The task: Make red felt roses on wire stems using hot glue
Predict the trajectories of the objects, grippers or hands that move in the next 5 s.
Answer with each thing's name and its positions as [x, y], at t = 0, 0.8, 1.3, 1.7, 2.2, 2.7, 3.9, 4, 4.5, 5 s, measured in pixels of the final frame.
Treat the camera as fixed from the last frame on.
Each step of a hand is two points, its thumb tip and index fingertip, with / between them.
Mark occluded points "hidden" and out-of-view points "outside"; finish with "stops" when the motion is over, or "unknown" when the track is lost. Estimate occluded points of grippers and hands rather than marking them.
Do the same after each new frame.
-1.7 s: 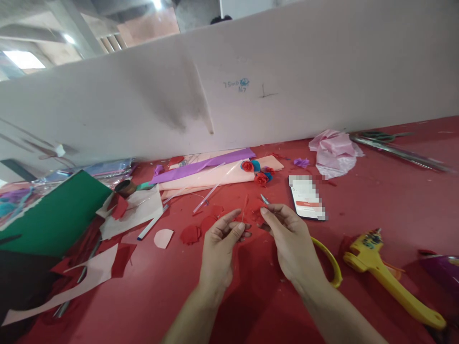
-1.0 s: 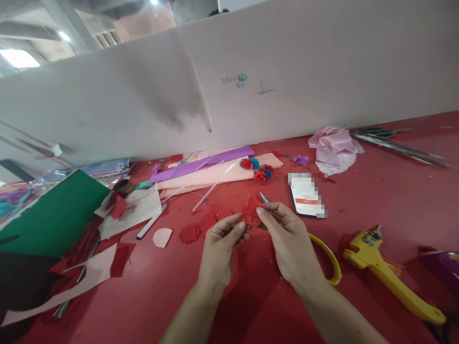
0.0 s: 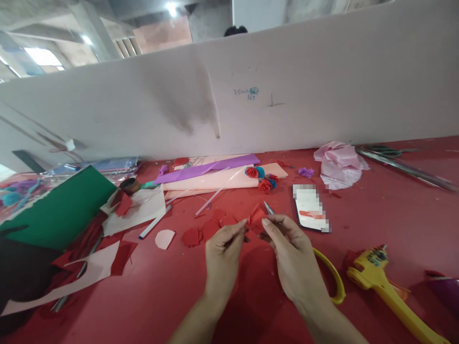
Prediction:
small red petal: [255, 219] [253, 223] [257, 223] [263, 221] [264, 222] [259, 225] [263, 234] stops
left hand: [245, 230]/[249, 223] [244, 227]/[244, 229] [251, 227]/[251, 226] [259, 228]/[255, 226] [261, 230]/[255, 225] [258, 232]/[253, 230] [259, 243]/[254, 238] [257, 239]/[254, 238] [260, 243]/[254, 238] [259, 243]/[253, 238]
right hand: [264, 220]/[264, 221] [260, 224]/[262, 222] [265, 221]/[265, 221] [271, 218]/[272, 219] [270, 218]/[271, 219] [266, 220]/[267, 222] [267, 221]/[269, 223] [267, 221]/[269, 222] [268, 223]/[270, 229] [267, 226]/[268, 227]

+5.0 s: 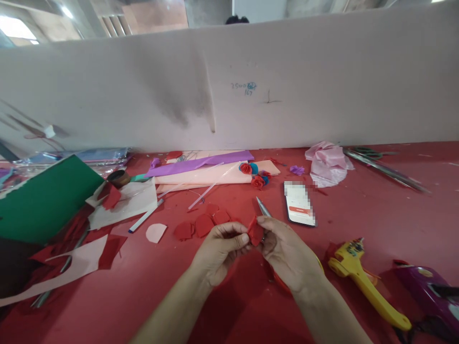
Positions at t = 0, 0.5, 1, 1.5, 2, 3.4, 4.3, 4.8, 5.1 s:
right hand: [259, 220]/[260, 221] [260, 216]/[261, 220] [258, 220]/[258, 221] [258, 221]/[257, 222] [260, 219]/[259, 219] [261, 219]/[260, 212] stops

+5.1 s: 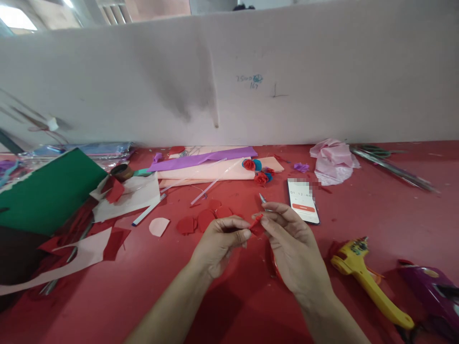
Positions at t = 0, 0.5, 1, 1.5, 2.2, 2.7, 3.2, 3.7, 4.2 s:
small red petal: [257, 226] [256, 225] [257, 221] [258, 224] [258, 218] [256, 217] [249, 216] [257, 209] [253, 217]
left hand: [255, 234]/[248, 226] [254, 235]/[246, 227] [253, 230]/[251, 226] [255, 231]/[250, 225] [254, 229]/[252, 223] [254, 230]/[248, 225] [251, 228]/[241, 223] [257, 231]/[247, 219] [240, 217]/[245, 218]
right hand: [264, 217]/[267, 207] [264, 218]/[266, 205] [265, 216]/[269, 205] [265, 215]/[269, 204] [263, 218]/[268, 204] [262, 220]/[267, 205] [246, 228]/[249, 216] [253, 220]/[253, 216] [254, 222]/[250, 230]

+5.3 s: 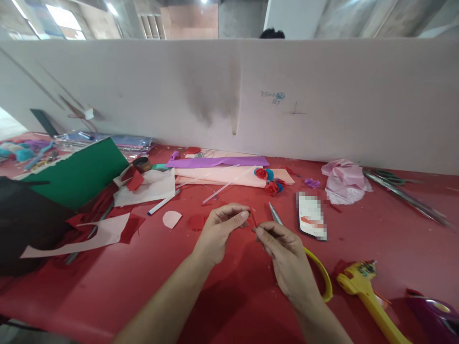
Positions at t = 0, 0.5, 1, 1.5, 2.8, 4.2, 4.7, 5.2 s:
small red petal: [253, 220] [251, 220] [251, 223] [251, 222] [261, 218] [266, 222] stops
left hand: [249, 215]/[250, 212] [247, 214]/[250, 208] [250, 216]/[247, 215] [249, 218]/[248, 215] [260, 224]/[264, 222] [255, 227]/[257, 226] [259, 226]/[258, 231] [265, 228]/[259, 233]
right hand: [258, 229]/[256, 233] [254, 232]/[253, 235] [253, 233]/[254, 235] [252, 232]/[254, 236] [260, 226]/[258, 235] [269, 225]/[266, 225] [269, 224]/[268, 228] [272, 223]/[271, 225]

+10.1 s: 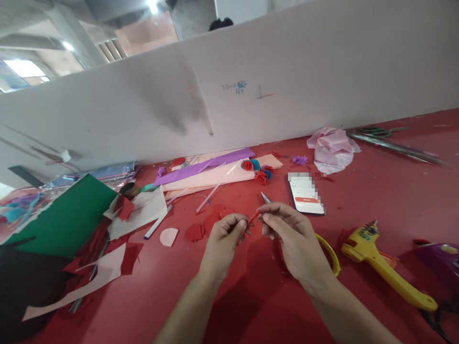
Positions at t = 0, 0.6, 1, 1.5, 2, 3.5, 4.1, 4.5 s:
left hand: [246, 220]/[247, 232] [244, 220]/[247, 230] [245, 221]/[248, 230] [251, 223]/[251, 224] [255, 224]/[254, 228] [251, 226]/[251, 227] [256, 228]/[254, 231] [255, 227]/[253, 229]
right hand: [265, 214]/[260, 212] [264, 212]/[259, 211] [261, 213]/[261, 213] [255, 219]/[253, 213] [252, 218]/[250, 213] [252, 223]/[254, 207] [266, 211]/[262, 209] [253, 222]/[261, 210]

